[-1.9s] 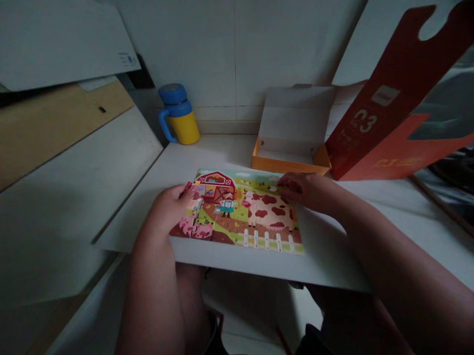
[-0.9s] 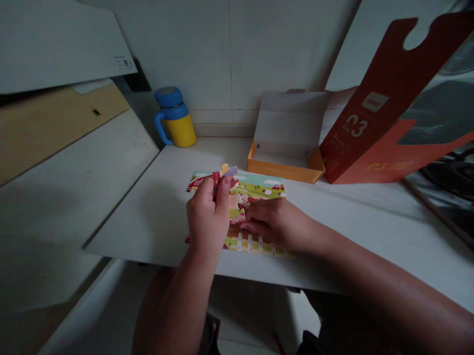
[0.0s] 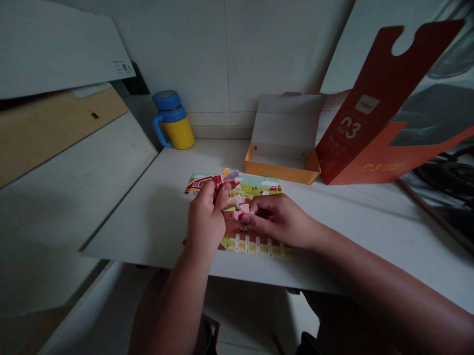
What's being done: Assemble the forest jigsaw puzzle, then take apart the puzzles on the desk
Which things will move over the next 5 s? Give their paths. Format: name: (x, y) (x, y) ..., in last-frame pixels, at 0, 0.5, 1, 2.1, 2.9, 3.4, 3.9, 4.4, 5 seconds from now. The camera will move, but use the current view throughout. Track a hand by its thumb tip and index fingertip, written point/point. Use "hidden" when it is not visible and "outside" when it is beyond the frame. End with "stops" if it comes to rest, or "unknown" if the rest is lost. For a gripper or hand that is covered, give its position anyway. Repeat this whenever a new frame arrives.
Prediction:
bunch of jigsaw pieces: (233, 195) (238, 196) (252, 186) (250, 205) (249, 204) (257, 183) (255, 184) (255, 191) (250, 202)
sky and barn corner jigsaw piece: hidden hidden hidden (197, 175) (196, 166) (244, 199) (238, 178) hidden hidden
left hand: (228, 185)/(229, 191) (231, 188)/(232, 201) (243, 195)/(245, 208) (197, 176)/(189, 179) (201, 160)/(201, 169) (250, 193)/(252, 195) (245, 182)/(246, 177) (219, 166)/(224, 165) (216, 172)/(208, 179)
right hand: (243, 221)/(252, 226) (243, 210)/(246, 210) (256, 188)/(260, 189) (249, 211)/(257, 213) (249, 211)/(254, 212) (257, 183)/(258, 183) (255, 187)/(257, 187) (253, 195)/(253, 196) (248, 207)/(252, 207)

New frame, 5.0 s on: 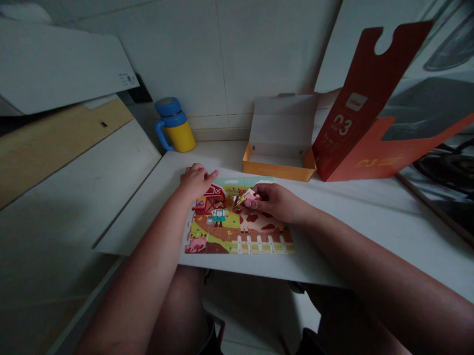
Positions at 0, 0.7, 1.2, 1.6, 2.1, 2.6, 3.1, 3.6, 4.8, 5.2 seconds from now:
farm jigsaw puzzle: (237, 216) (241, 214) (255, 218) (264, 222) (261, 219) stops
bunch of jigsaw pieces: (247, 199) (264, 191) (287, 165) (284, 169) (275, 260) (267, 250) (265, 246) (264, 244) (264, 246) (296, 316)
barn roof jigsaw piece: (211, 182) (211, 182) (211, 182) (211, 182) (211, 182) (224, 190) (223, 196) (221, 198) hidden hidden
left hand: (216, 172)/(209, 179) (209, 175)/(204, 183) (221, 178)/(215, 185) (229, 182)/(225, 186) (232, 201)/(225, 184) (231, 191)/(225, 182) (226, 208)/(224, 195) (227, 210)/(223, 199) (231, 190)/(227, 192) (229, 194)/(224, 198)
right hand: (243, 203)/(249, 204) (261, 192)/(272, 196) (283, 166)/(289, 173) (282, 172)/(284, 178) (288, 269)/(278, 260) (279, 263)/(267, 253) (272, 255)/(264, 250) (267, 252)/(264, 248) (276, 254)/(268, 253) (333, 342)/(292, 329)

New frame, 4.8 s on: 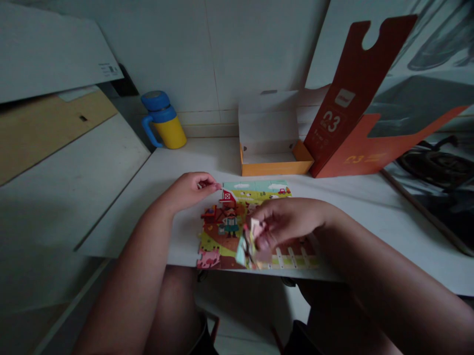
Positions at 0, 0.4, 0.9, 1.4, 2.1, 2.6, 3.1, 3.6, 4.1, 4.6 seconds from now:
bunch of jigsaw pieces: (253, 245) (283, 313) (267, 296) (265, 287) (235, 213) stops
red barn jigsaw piece: (212, 213) (212, 213) (211, 203) (209, 198) (201, 204) (204, 223) (207, 223) (205, 221) (204, 233) (212, 245)
left hand: (221, 188)/(218, 190) (220, 192)/(216, 196) (215, 221)/(217, 200) (218, 216)/(218, 198) (215, 216)/(209, 218) (211, 233)/(209, 216) (216, 232)/(213, 220) (219, 235)/(215, 219) (213, 248)/(211, 239) (213, 256)/(215, 239)
right hand: (264, 252)/(257, 251) (317, 338)/(279, 326) (289, 315)/(264, 303) (281, 299)/(263, 292) (237, 215)/(232, 220) stops

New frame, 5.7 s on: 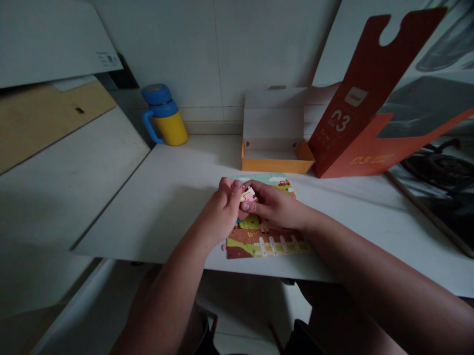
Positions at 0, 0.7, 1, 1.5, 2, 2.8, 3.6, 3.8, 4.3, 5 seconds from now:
bunch of jigsaw pieces: (247, 196) (263, 191) (263, 194) (255, 208) (255, 208) (255, 182) (282, 177) (311, 219) (324, 229) (298, 238)
sky and roof edge jigsaw piece: (230, 185) (230, 185) (233, 185) (235, 184) (234, 181) (242, 161) hidden hidden hidden hidden
left hand: (241, 181)/(238, 194) (229, 167)/(225, 174) (238, 198)/(231, 177) (237, 197)/(231, 177) (241, 194)/(240, 181) (247, 165)/(244, 163) (239, 173)/(242, 168) (244, 186)/(242, 177) (247, 195)/(244, 181) (247, 198)/(241, 178)
right hand: (241, 209)/(241, 200) (262, 199)/(260, 188) (262, 203)/(263, 193) (258, 222)/(249, 206) (257, 222)/(250, 208) (255, 186)/(255, 179) (282, 186)/(274, 185) (329, 232)/(300, 220) (345, 251)/(306, 234) (315, 259)/(291, 241)

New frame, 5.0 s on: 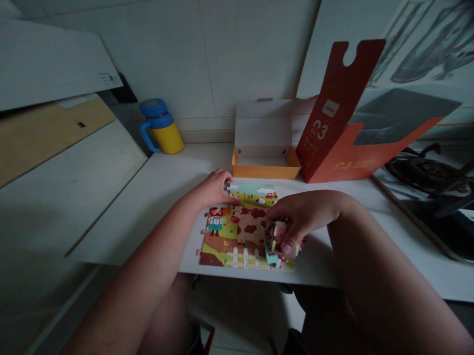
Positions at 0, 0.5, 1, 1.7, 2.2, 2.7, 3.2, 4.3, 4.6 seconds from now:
bunch of jigsaw pieces: (280, 242) (278, 239) (267, 235) (266, 310) (262, 307) (259, 304) (259, 302) (258, 220) (251, 205)
left hand: (238, 204)/(233, 184) (241, 203)/(239, 196) (238, 203)/(235, 196) (238, 191)/(227, 197) (238, 198)/(228, 198) (240, 209)/(239, 191) (243, 205)/(240, 189) (246, 192)/(243, 189) (244, 180)/(244, 185)
right hand: (292, 261)/(276, 245) (287, 259)/(270, 242) (282, 253)/(261, 237) (321, 325)/(262, 317) (302, 323)/(257, 311) (298, 320)/(256, 307) (297, 314)/(250, 304) (271, 237)/(255, 223) (257, 219)/(249, 204)

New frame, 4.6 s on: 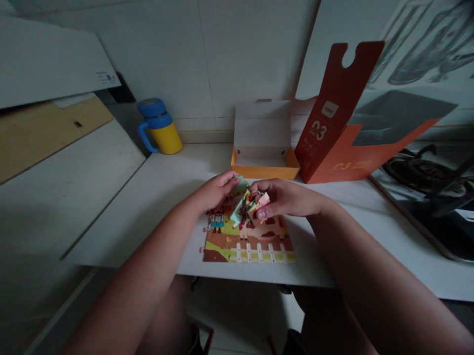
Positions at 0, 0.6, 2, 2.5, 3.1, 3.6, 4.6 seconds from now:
bunch of jigsaw pieces: (250, 206) (247, 183) (276, 219) (275, 208) (269, 216) (270, 214) (284, 265)
right hand: (257, 221)/(248, 205) (238, 190)/(243, 179) (288, 242)/(273, 230) (280, 229)/(273, 219) (277, 240)/(265, 227) (276, 236)/(264, 222) (323, 289)/(284, 274)

